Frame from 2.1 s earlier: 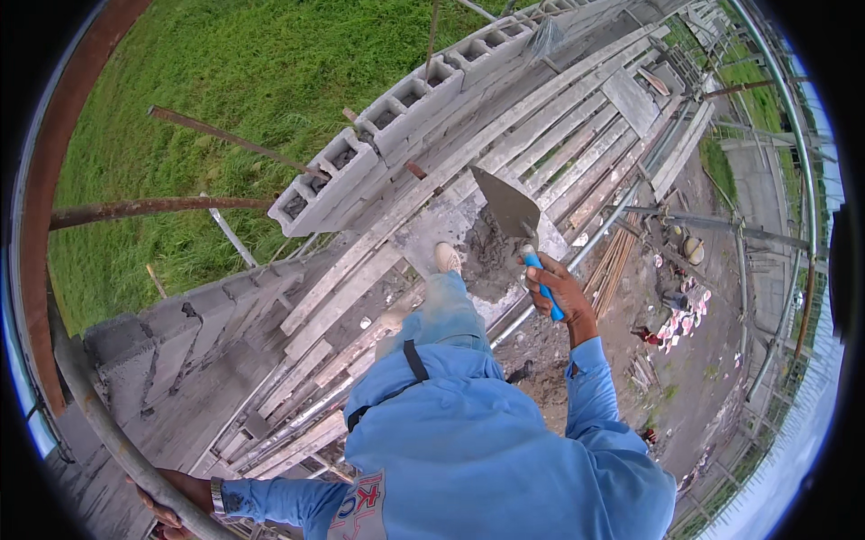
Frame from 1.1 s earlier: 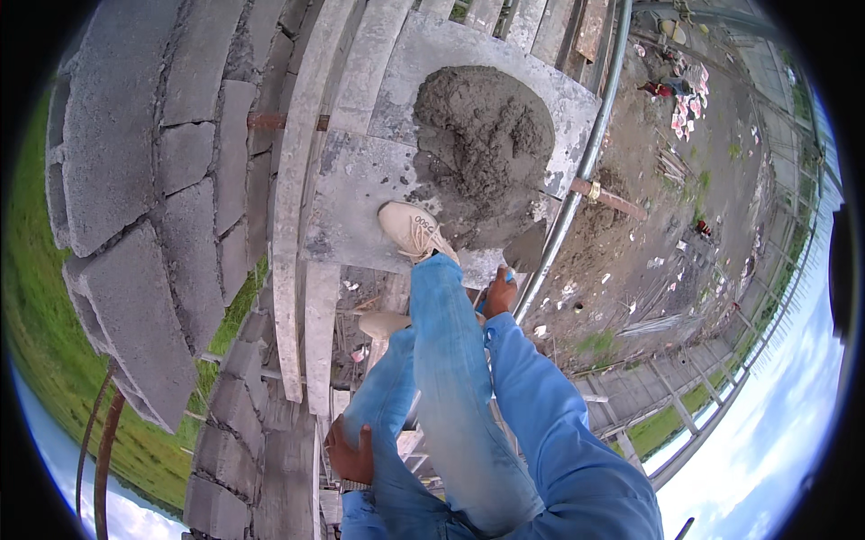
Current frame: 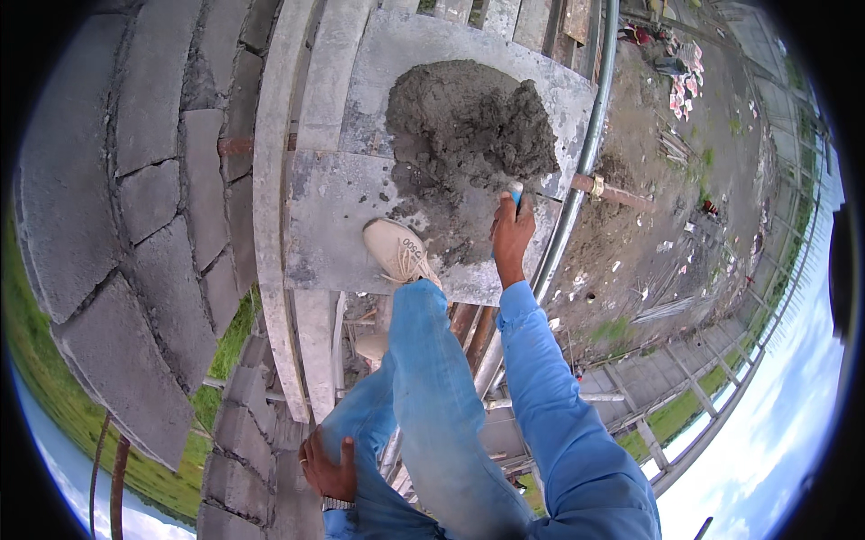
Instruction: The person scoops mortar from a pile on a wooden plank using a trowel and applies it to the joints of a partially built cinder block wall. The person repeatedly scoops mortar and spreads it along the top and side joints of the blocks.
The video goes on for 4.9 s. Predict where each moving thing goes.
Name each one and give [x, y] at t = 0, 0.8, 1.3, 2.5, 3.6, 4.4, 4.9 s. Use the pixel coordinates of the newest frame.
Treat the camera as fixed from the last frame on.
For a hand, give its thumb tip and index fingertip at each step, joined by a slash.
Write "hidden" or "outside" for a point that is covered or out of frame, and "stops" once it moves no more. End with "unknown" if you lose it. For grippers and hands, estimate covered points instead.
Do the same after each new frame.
trowel with blue handle: [520, 162] [501, 159] [519, 147] [524, 177] [504, 184] [633, 214] [573, 25]
left hand: [349, 442]/[317, 428] [344, 436]/[312, 425] [347, 437]/[315, 426] [347, 434]/[314, 423] [346, 442]/[315, 429] [300, 534]/[285, 521] outside
right hand: [503, 191]/[507, 196] [502, 162]/[493, 179] [506, 186]/[524, 184] [502, 205]/[504, 215] [501, 197]/[502, 215] [632, 256]/[625, 274] [672, 181]/[657, 168]

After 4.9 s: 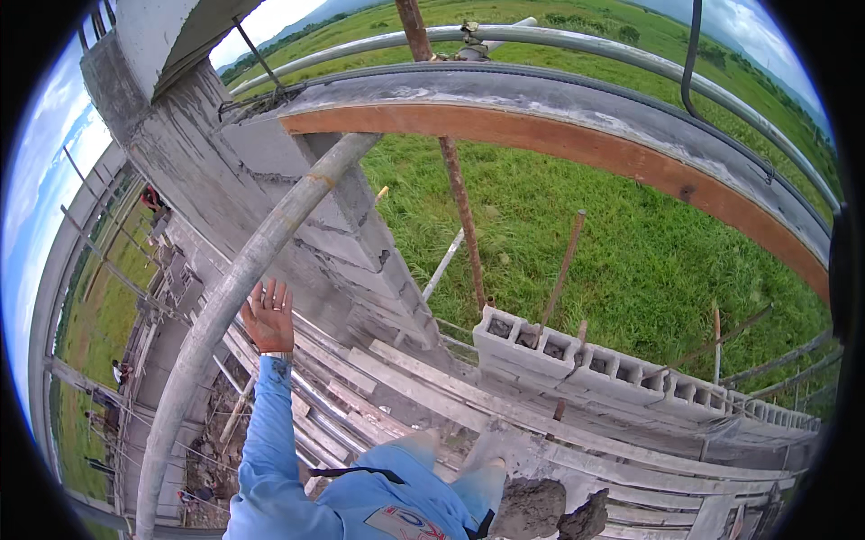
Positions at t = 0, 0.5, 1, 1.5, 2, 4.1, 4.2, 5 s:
trowel with blue handle: [584, 521] [580, 419] [284, 146] [245, 78] [240, 68] [234, 73] [232, 74] [247, 97]
left hand: [241, 304]/[260, 285] [150, 350]/[193, 382] [168, 352]/[202, 383] [180, 355]/[194, 375] [174, 352]/[196, 381] [171, 342]/[192, 375] stops
right hand: outside [608, 468]/[609, 454] [284, 140]/[326, 140] [253, 81]/[267, 76] [255, 72]/[266, 61] [253, 69]/[257, 63] [250, 69]/[254, 64] [263, 94]/[272, 91]

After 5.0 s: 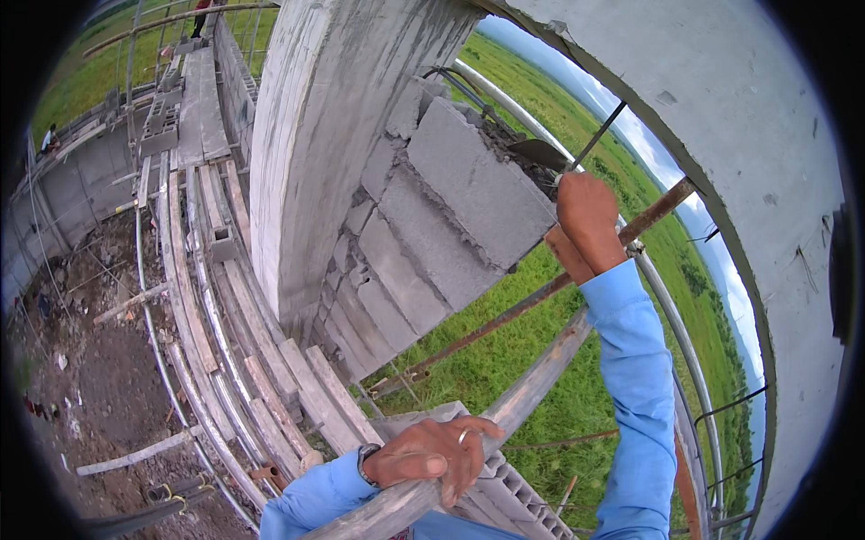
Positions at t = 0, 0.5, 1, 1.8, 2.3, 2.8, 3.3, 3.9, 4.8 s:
trowel with blue handle: [546, 158] [524, 147] [521, 147] [533, 111] [560, 146] [566, 146] [550, 141] [551, 110] [544, 188]
left hand: [443, 457]/[443, 498] [452, 459]/[441, 499] [452, 462]/[444, 501] [445, 457]/[442, 499] [446, 455]/[441, 498] [431, 459]/[433, 503] stops
right hand: [570, 190]/[571, 193] [538, 179]/[541, 184] [538, 179]/[539, 182] [551, 141]/[556, 144] [582, 175]/[587, 174] [591, 174]/[591, 177] [570, 166]/[572, 170] [557, 135]/[560, 146] [551, 234]/[561, 229]

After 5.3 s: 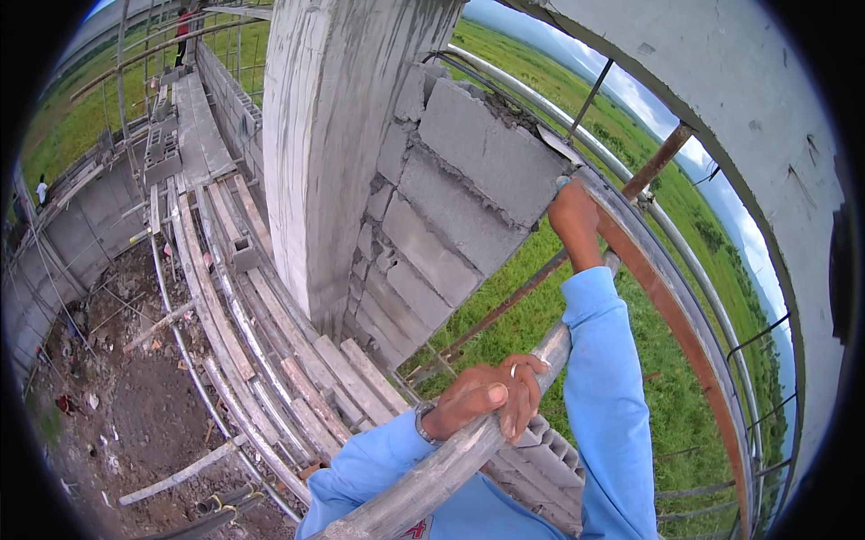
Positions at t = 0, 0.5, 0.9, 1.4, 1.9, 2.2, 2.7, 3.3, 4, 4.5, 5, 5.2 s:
trowel with blue handle: [561, 153] [519, 124] [513, 113] [552, 149] [577, 181] [626, 228] [580, 464] outside outside outside outside outside
left hand: [504, 389]/[502, 433] [502, 388]/[502, 433] [503, 388]/[500, 431] [500, 385]/[495, 431] [480, 379]/[489, 433] [452, 378]/[483, 432] [488, 296]/[499, 352] [480, 288]/[485, 277] [439, 537]/[448, 528] outside/[453, 537] stops
right hand: [563, 197]/[572, 189] [496, 147]/[513, 144] [503, 138]/[512, 136] [543, 184]/[550, 176] [560, 217]/[572, 214] [614, 275]/[612, 264] [576, 510]/[569, 502] outside outside outside outside outside

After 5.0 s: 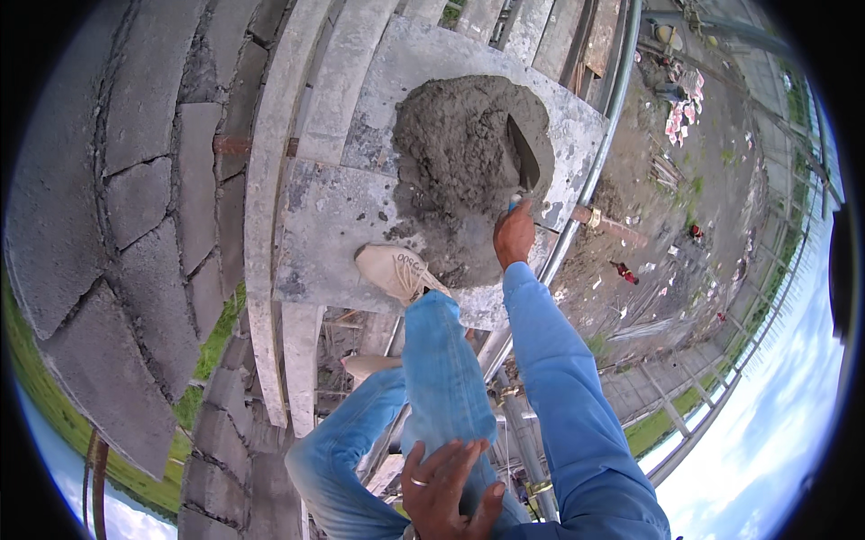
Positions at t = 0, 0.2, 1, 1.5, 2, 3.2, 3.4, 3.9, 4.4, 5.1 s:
trowel with blue handle: [523, 163] [501, 188] [494, 195] [594, 283] hidden hidden hidden hidden hidden hidden
left hand: [497, 485]/[474, 447] [498, 483]/[475, 445] [504, 474]/[479, 438] [353, 498]/[306, 480] unknown
right hand: [511, 209]/[519, 208] [491, 235]/[503, 231] [476, 220]/[494, 229] [587, 342]/[595, 324] unknown

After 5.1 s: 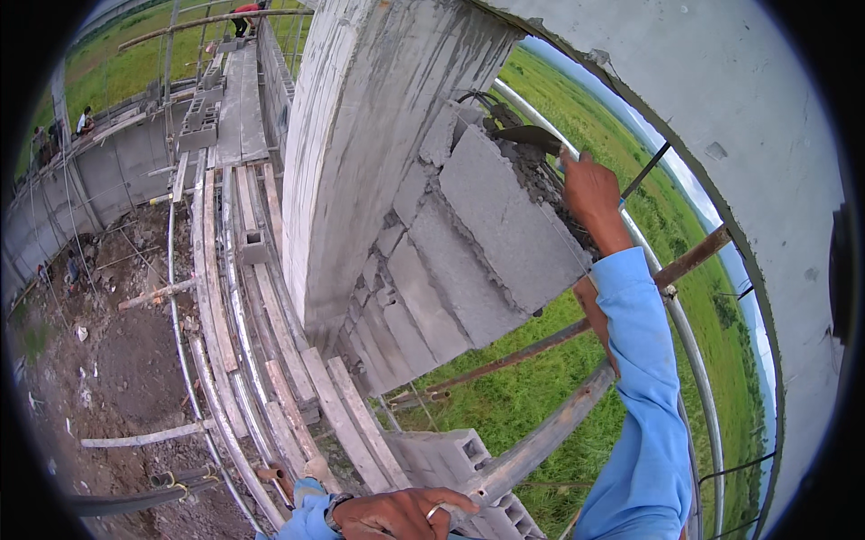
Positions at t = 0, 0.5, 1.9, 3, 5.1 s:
trowel with blue handle: [539, 140] [549, 165] hidden hidden outside
left hand: outside outside [406, 434]/[446, 470] [374, 444]/[427, 485] [472, 304]/[474, 326]
right hand: [577, 171]/[567, 146] [586, 200]/[581, 181] [506, 241]/[521, 222] [501, 246]/[505, 223] outside

